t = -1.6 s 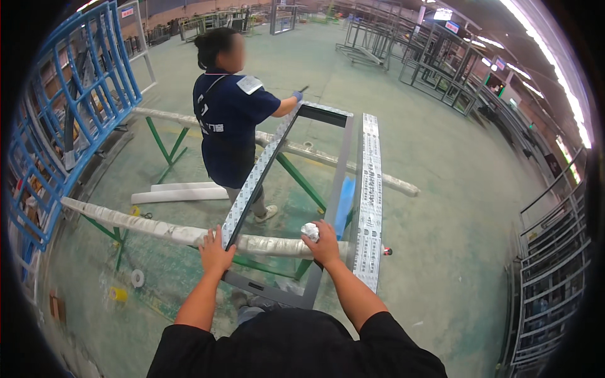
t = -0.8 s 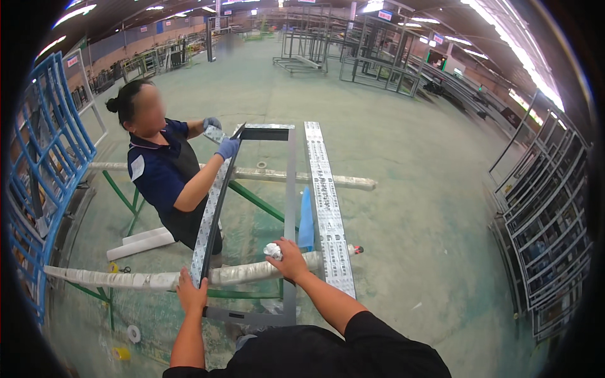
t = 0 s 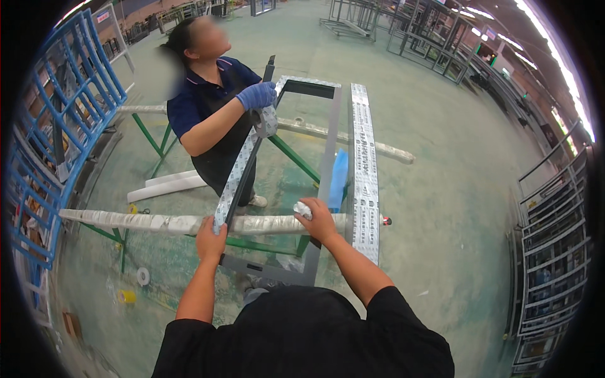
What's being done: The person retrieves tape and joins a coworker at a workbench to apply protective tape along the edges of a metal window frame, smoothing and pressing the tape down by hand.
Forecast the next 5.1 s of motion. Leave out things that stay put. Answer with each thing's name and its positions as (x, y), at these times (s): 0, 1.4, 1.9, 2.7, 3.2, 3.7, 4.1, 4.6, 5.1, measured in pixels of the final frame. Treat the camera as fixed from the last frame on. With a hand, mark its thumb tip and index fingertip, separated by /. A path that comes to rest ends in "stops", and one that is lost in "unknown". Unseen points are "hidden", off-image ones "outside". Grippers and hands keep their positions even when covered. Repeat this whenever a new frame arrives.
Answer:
crumpled white tape wad: (302, 210) (351, 201) (370, 211) (368, 209) (367, 209) (367, 210) (376, 217) (317, 262) (312, 269)
printed protective tape strip: hidden hidden hidden hidden (282, 149) (284, 167) (297, 181) stops
left hand: (223, 225)/(212, 217) (215, 225)/(209, 221) (226, 224)/(220, 219) (249, 148)/(268, 160) (264, 150)/(279, 161) (282, 203)/(279, 205) (299, 230)/(296, 231) (304, 236)/(302, 236) (307, 242)/(308, 242)
right hand: (297, 216)/(302, 200) (344, 198)/(353, 192) (362, 209)/(374, 203) (362, 209)/(373, 203) (361, 209)/(373, 203) (360, 209)/(371, 204) (371, 214)/(374, 209) (311, 241)/(310, 254) (305, 251)/(302, 259)

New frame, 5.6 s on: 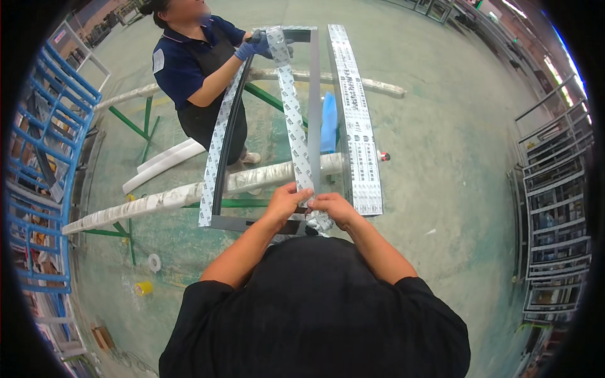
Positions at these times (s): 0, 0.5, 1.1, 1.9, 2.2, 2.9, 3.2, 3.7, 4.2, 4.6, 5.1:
crumpled white tape wad: (319, 220) (327, 211) (324, 222) (323, 231) (324, 233) (325, 233) (324, 234) (329, 230) (328, 242) (321, 245) (318, 248)
printed protective tape strip: (294, 121) (306, 125) (301, 123) (309, 122) (308, 122) (302, 122) (307, 117) (320, 110) (320, 116) (314, 153) (311, 156)
left hand: (310, 189)/(311, 189) (310, 194)/(308, 202) (310, 202)/(306, 211) (313, 212)/(307, 221) (315, 217)/(308, 225) (315, 217)/(308, 225) (311, 214)/(307, 223) (317, 209)/(313, 218) (314, 222)/(308, 231) (308, 227)/(300, 235) (304, 229)/(297, 238)
right hand: (310, 202)/(307, 208) (320, 192)/(317, 199) (317, 202)/(315, 212) (318, 215)/(320, 220) (319, 219)/(321, 224) (319, 219)/(324, 224) (318, 215)/(321, 221) (325, 211)/(327, 220) (321, 226)/(322, 235) (314, 229)/(315, 239) (311, 230)/(313, 240)

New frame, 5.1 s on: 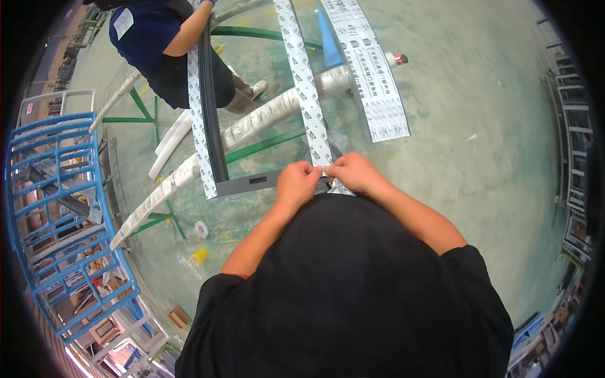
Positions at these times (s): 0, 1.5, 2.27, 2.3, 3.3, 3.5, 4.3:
printed protective tape strip: (304, 80) (309, 89) (311, 82) (310, 81) (299, 57) (297, 46) (294, 39)
left hand: (319, 168)/(314, 180) (323, 169)/(314, 179) (327, 169)/(318, 180) (327, 169)/(318, 180) (322, 173)/(307, 162) (325, 174)/(331, 148) (324, 176)/(339, 157)
right hand: (327, 168)/(334, 177) (334, 170)/(341, 173) stops

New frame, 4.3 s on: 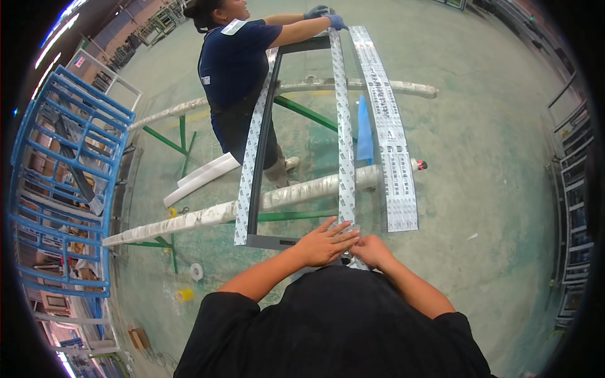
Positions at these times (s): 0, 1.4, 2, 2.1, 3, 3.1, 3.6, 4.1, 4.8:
left hand: (341, 252)/(358, 238) (342, 253)/(359, 235) (341, 257)/(359, 235) (340, 257)/(357, 234) (342, 253)/(360, 231) (342, 253)/(360, 231) (341, 253)/(360, 230) (336, 243)/(349, 218) outside

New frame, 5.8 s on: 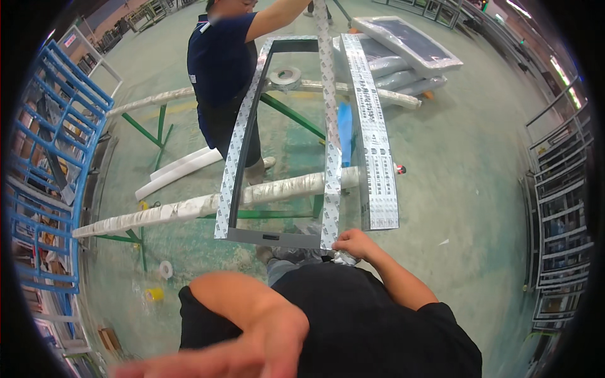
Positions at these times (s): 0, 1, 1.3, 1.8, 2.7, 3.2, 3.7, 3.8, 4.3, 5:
printed protective tape strip: (333, 132) (338, 135) (340, 140) (341, 142) (341, 129) stops
left hand: outside outside/(109, 374) (322, 194)/(315, 175) (325, 228)/(317, 230) (349, 214)/(348, 185) (351, 200)/(354, 171) (350, 201)/(351, 172) (350, 200)/(351, 172) (348, 181)/(344, 151) (342, 225)/(342, 193)

